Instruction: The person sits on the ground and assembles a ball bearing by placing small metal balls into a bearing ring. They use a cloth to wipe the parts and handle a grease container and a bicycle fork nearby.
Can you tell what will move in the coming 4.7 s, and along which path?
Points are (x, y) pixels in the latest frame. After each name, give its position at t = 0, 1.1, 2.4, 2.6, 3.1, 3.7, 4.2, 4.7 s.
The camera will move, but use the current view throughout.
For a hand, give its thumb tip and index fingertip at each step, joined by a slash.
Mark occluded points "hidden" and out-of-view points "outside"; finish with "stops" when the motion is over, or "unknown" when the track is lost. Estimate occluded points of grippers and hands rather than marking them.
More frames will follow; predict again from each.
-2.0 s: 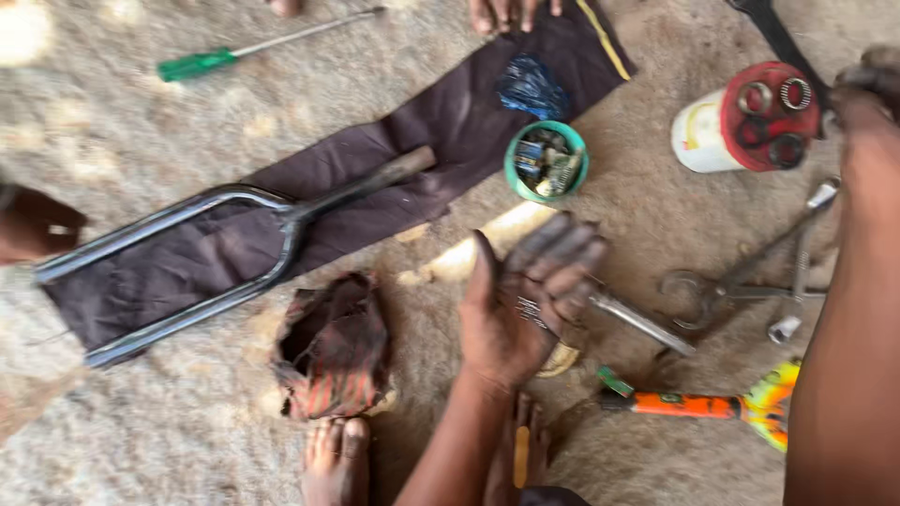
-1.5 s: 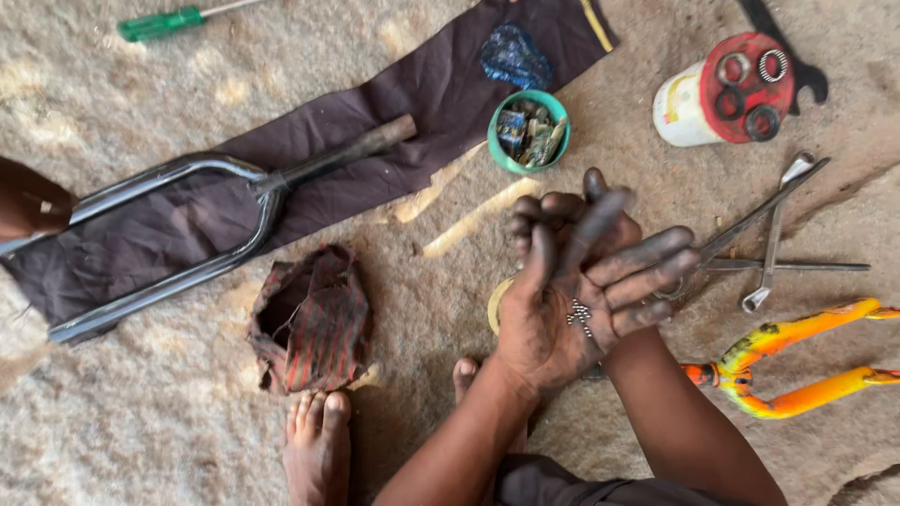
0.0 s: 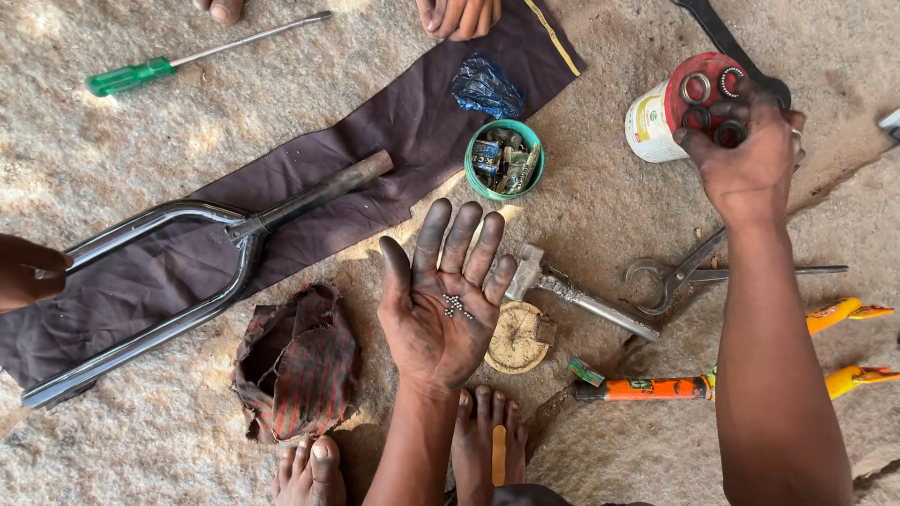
dark metal bearing cup ring: (696, 121) (516, 286) (514, 284) (515, 282) (508, 289) (500, 293) (519, 277) (521, 276)
bunch of small steel balls: (456, 306) (499, 292) (503, 287) (506, 287) (502, 288) (496, 290) (503, 282) (506, 283)
left hand: (381, 246)/(439, 211) (448, 221)/(538, 203) (461, 218)/(547, 207) (463, 217)/(550, 207) (458, 217)/(542, 207) (447, 220)/(537, 212) (447, 219)/(535, 205) (448, 220)/(534, 201)
right hand: (686, 142)/(735, 87) (538, 304)/(521, 261) (535, 296)/(529, 267) (537, 295)/(533, 274) (529, 307)/(525, 283) (524, 311)/(522, 291) (522, 292)/(536, 256) (521, 281)/(533, 252)

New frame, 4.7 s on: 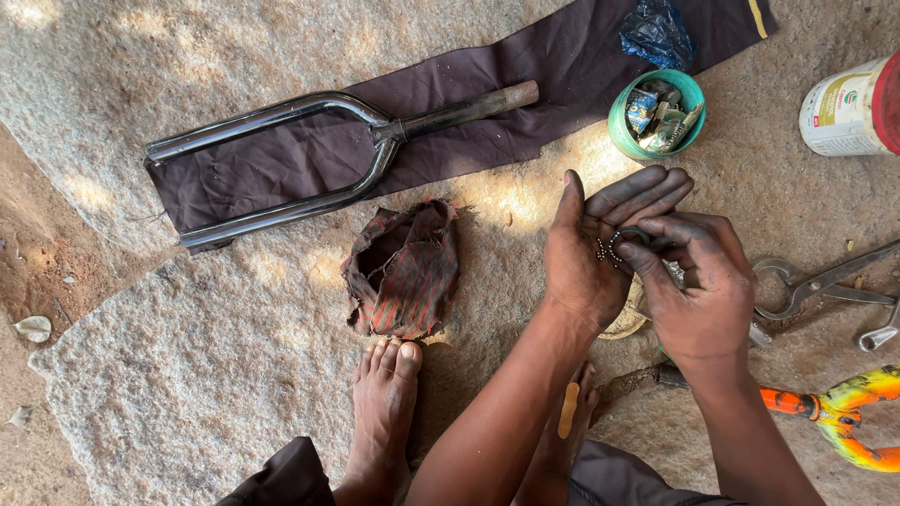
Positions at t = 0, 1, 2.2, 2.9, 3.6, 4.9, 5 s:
bunch of small steel balls: (605, 250) (607, 251) (614, 250) (614, 254) (614, 256) (621, 260) (622, 261)
left hand: (562, 174)/(662, 172) (568, 178)/(666, 176) (578, 178)/(674, 174) (578, 180)/(675, 177) (576, 179)/(673, 176) (584, 175)/(692, 184) (585, 176)/(694, 184)
right hand: (624, 251)/(647, 223) (628, 248)/(649, 222) (636, 241)/(652, 224) (637, 244)/(655, 227) (633, 247)/(654, 225) (655, 263)/(648, 230) (656, 261)/(646, 229)

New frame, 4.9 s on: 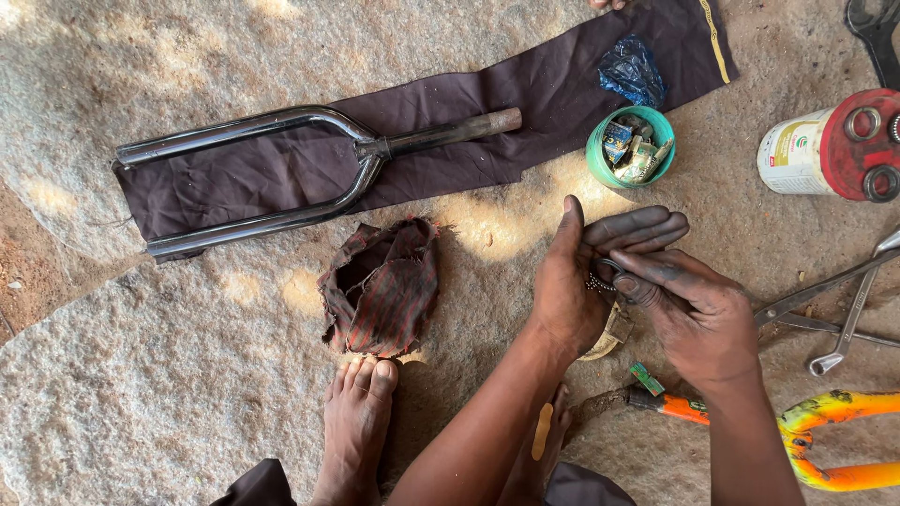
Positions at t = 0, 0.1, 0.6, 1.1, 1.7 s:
left hand: (562, 199)/(662, 212) (563, 200)/(663, 213) (561, 200)/(662, 211) (561, 205)/(656, 215) (543, 212)/(629, 213)

